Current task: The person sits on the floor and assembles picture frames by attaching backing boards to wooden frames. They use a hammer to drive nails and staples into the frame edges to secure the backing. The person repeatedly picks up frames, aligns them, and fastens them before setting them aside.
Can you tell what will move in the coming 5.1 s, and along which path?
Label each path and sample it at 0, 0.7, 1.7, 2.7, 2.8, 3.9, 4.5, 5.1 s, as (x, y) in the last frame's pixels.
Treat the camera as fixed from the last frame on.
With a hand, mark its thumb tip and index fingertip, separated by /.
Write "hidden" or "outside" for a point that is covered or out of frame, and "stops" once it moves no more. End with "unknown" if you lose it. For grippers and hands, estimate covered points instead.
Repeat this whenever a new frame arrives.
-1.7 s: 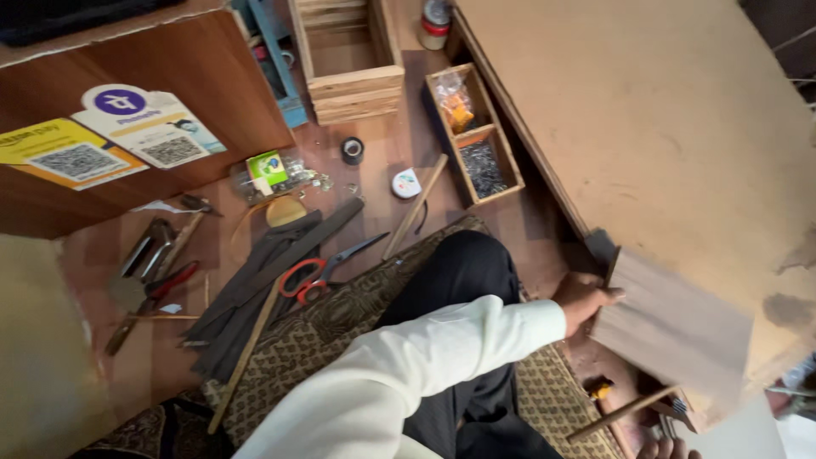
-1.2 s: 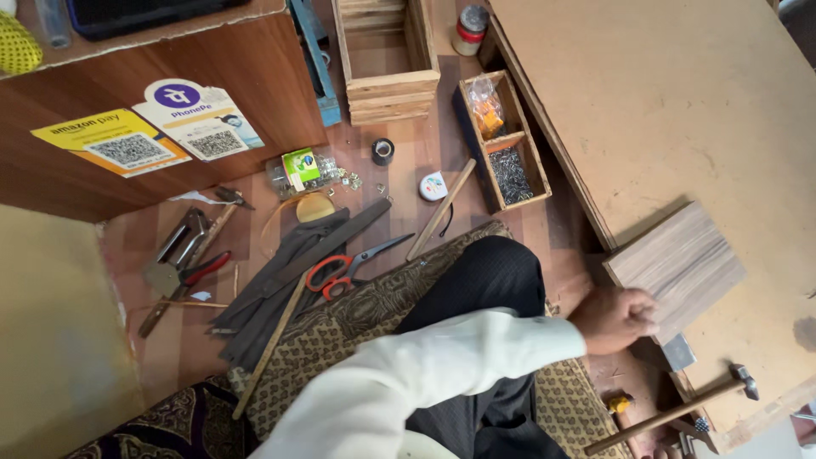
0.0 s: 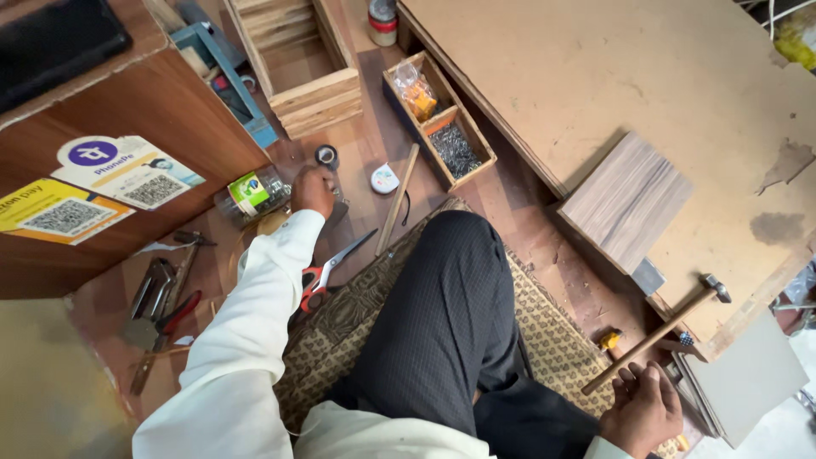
small metal hanger clip: hidden (340, 172) (531, 316) (520, 336) stops
left hand: (331, 182)/(334, 176) (341, 168)/(343, 163) (525, 311)/(533, 312) (516, 334)/(521, 330) (517, 337)/(519, 336) (515, 333)/(512, 338) (520, 335)/(513, 344) (516, 328)/(522, 325)
right hand: (655, 372)/(652, 366) (631, 358)/(629, 351) (533, 329)/(526, 317) (516, 348)/(518, 352) (518, 354)/(516, 354) (516, 350)/(512, 347) (518, 352)/(521, 341) (524, 355)/(521, 349)

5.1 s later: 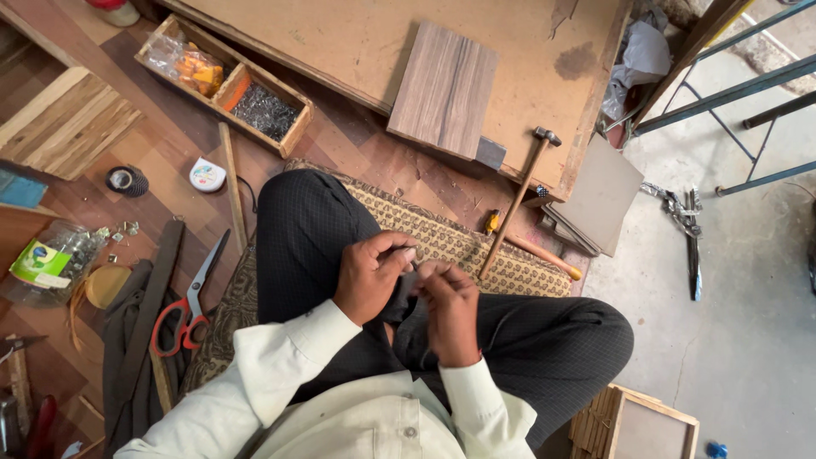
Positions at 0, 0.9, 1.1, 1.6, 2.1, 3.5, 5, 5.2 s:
small metal hanger clip: (413, 263) (414, 241) (414, 238) (410, 255) (399, 260) (378, 260) (385, 230) (400, 237)
dark metal pincers: hidden (490, 246) (460, 301) (429, 283) (407, 292) (392, 288) (420, 267) (421, 269)
left hand: (408, 252)/(413, 247) (409, 240)/(413, 233) (410, 241)/(413, 236) (404, 245)/(407, 240) (396, 253)/(395, 250) (376, 253)/(375, 252) (377, 220)/(382, 216) (393, 222)/(397, 217)
right hand: (431, 270)/(427, 265) (480, 278)/(487, 230) (473, 260)/(453, 251) (418, 306)/(415, 298) (399, 314)/(403, 283) (390, 305)/(392, 274) (412, 279)/(424, 259) (410, 256)/(415, 237)

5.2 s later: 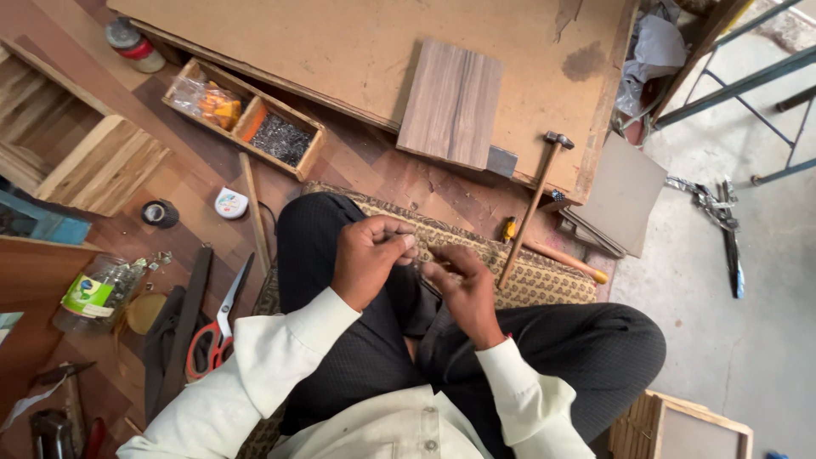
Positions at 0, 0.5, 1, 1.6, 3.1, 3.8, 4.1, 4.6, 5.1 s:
wood-grain backing board: (450, 103) (450, 103) (450, 103) (462, 107) (461, 117) (459, 119) (459, 120) (457, 120) (462, 97)
small metal hanger clip: (417, 251) (433, 256) (468, 204) (467, 172) (465, 179) (459, 179) (457, 178) (456, 178) (458, 145)
left hand: (409, 237)/(413, 232) (424, 252)/(428, 246) (444, 207)/(444, 204) (456, 173)/(458, 166) (454, 187)/(457, 181) (452, 187)/(455, 182) (451, 187)/(453, 182) (449, 185)/(452, 182) (445, 157)/(438, 167)
right hand: (428, 269)/(432, 250) (445, 244)/(435, 247) (479, 210)/(476, 204) (476, 183)/(477, 179) (471, 195)/(464, 193) (465, 189)/(460, 189) (463, 189)/(458, 187) (460, 187)/(454, 186) (503, 250)/(525, 242)

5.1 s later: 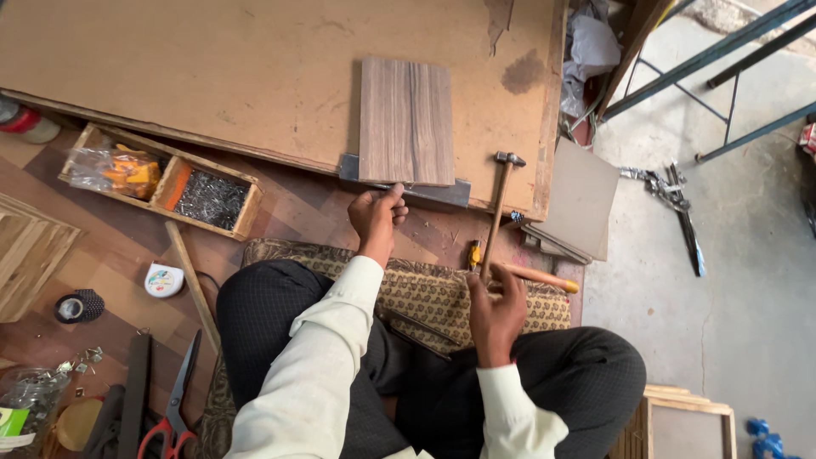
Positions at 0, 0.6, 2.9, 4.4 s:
wooden-handled hammer: (496, 221) (487, 220) (483, 234) (448, 229)
left hand: (399, 185)/(393, 196) (226, 186)/(226, 181) (369, 161)/(371, 156) (402, 171)/(407, 170)
right hand: (472, 275)/(494, 263) (461, 268)/(456, 268) unknown

